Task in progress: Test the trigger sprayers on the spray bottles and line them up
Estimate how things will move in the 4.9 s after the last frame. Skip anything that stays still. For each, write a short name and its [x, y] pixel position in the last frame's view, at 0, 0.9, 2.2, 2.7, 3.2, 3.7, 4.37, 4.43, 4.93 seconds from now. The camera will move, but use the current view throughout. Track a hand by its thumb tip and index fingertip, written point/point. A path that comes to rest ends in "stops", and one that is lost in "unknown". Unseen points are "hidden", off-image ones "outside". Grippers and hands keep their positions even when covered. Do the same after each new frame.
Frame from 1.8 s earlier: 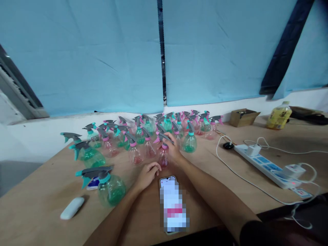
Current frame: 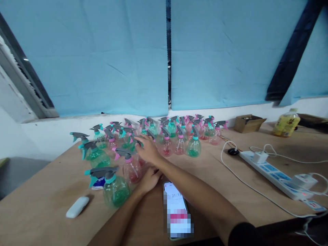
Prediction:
pink spray bottle: [140, 153] [151, 156] [169, 161] [169, 161] [169, 161] [170, 161] [166, 160] [165, 160] [155, 158]
left hand: [163, 171]/[161, 178] [164, 177]/[166, 183] [165, 173]/[167, 179] [165, 173]/[167, 179] [165, 173]/[167, 178] [165, 172]/[167, 178] [166, 171]/[169, 174] [165, 171]/[169, 173] [163, 172]/[166, 179]
right hand: [137, 144]/[135, 136] [154, 145]/[152, 138] [163, 151]/[160, 150] [164, 151]/[159, 151] [164, 152]/[160, 151] [165, 153]/[161, 152] [164, 152]/[162, 148] [163, 152]/[161, 148] [153, 155]/[153, 153]

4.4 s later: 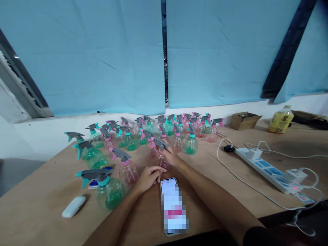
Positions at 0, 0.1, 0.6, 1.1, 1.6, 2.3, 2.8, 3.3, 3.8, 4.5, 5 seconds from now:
pink spray bottle: [162, 159] [161, 159] [152, 157] [143, 157] [137, 155] stops
pink spray bottle: [151, 144] [151, 144] [151, 144] [151, 144] [151, 144] [153, 149] [160, 153] [165, 156] stops
left hand: [162, 169]/[166, 172] [162, 169]/[166, 172] [159, 171]/[162, 177] [156, 164]/[157, 168] [153, 163]/[150, 156] [157, 164]/[158, 165] [157, 166]/[154, 172] [159, 169]/[156, 174] [160, 172]/[160, 175] stops
right hand: [160, 150]/[158, 146] [159, 151]/[158, 146] [150, 153]/[150, 152] [150, 157]/[145, 150] [151, 153]/[148, 142] [152, 152]/[150, 148] [156, 148]/[164, 145] [161, 150]/[158, 145] [161, 149]/[158, 147] [162, 150]/[159, 150] [161, 151]/[158, 150]

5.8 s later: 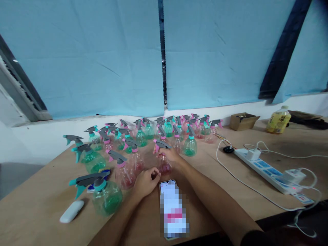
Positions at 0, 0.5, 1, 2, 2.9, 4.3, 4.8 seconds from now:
pink spray bottle: [165, 159] [160, 154] [152, 152] [149, 150] stops
pink spray bottle: [163, 142] [163, 142] [163, 142] [163, 143] [167, 152] [162, 162] [163, 162]
left hand: [158, 175]/[159, 177] [159, 173]/[162, 167] [158, 169]/[157, 160] [158, 169]/[158, 159] [158, 168]/[159, 161] [151, 163]/[154, 165] [153, 167]/[154, 170]
right hand: [159, 152]/[156, 151] [158, 150]/[156, 142] [154, 154]/[154, 141] [162, 147]/[159, 139] [161, 144]/[164, 144] [158, 154]/[153, 152] [159, 153]/[154, 152]

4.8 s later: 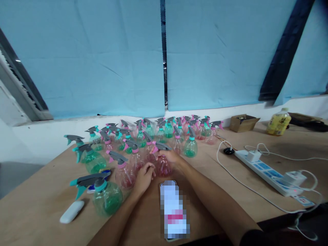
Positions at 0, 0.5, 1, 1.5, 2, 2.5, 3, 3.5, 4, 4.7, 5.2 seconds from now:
pink spray bottle: [163, 163] [164, 162] [165, 162] [168, 153] [163, 147] stops
pink spray bottle: [178, 143] [178, 143] [178, 143] [178, 143] [178, 143] [178, 142] [176, 144] [175, 151] [167, 160] [164, 162] [164, 163]
left hand: [154, 167]/[155, 170] [155, 167]/[156, 171] [155, 168]/[156, 171] [156, 168]/[157, 172] [157, 168]/[158, 172] [157, 168]/[158, 173] [158, 168]/[158, 173] [158, 168]/[158, 173] [157, 169]/[158, 173] [155, 171]/[156, 177] [155, 171]/[156, 177]
right hand: [160, 154]/[155, 153] [160, 154]/[156, 152] [160, 153]/[156, 153] [166, 147]/[167, 137] [163, 147]/[165, 137] [173, 142]/[177, 132] [174, 141]/[180, 131] [170, 142]/[169, 138] [162, 153]/[157, 151] [160, 156]/[157, 156] [160, 156]/[156, 155]

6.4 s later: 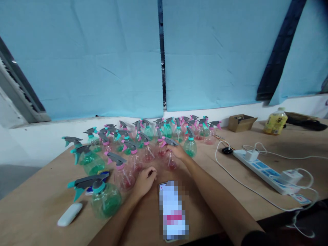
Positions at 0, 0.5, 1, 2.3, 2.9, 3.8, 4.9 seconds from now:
pink spray bottle: [171, 156] [175, 148] [174, 145] hidden hidden hidden hidden
green spray bottle: [190, 146] [190, 146] [190, 146] [174, 156] [168, 156] [168, 159] [168, 160]
right hand: [167, 147]/[164, 146] [173, 144]/[177, 134] [171, 143]/[179, 132] [172, 143]/[172, 142] [164, 141]/[162, 141] [164, 149]/[158, 148] [163, 151]/[159, 151]

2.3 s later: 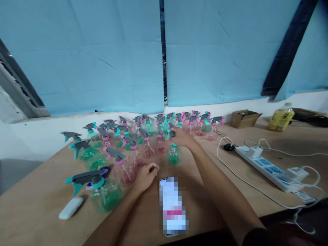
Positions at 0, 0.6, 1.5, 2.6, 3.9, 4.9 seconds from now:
green spray bottle: [174, 152] [168, 152] [168, 155] [168, 157] [167, 157] [185, 148]
right hand: [172, 139]/[172, 138] [164, 137]/[162, 137] [164, 145]/[158, 144] [163, 147]/[159, 147] [164, 148]/[158, 149] [184, 142]/[183, 133]

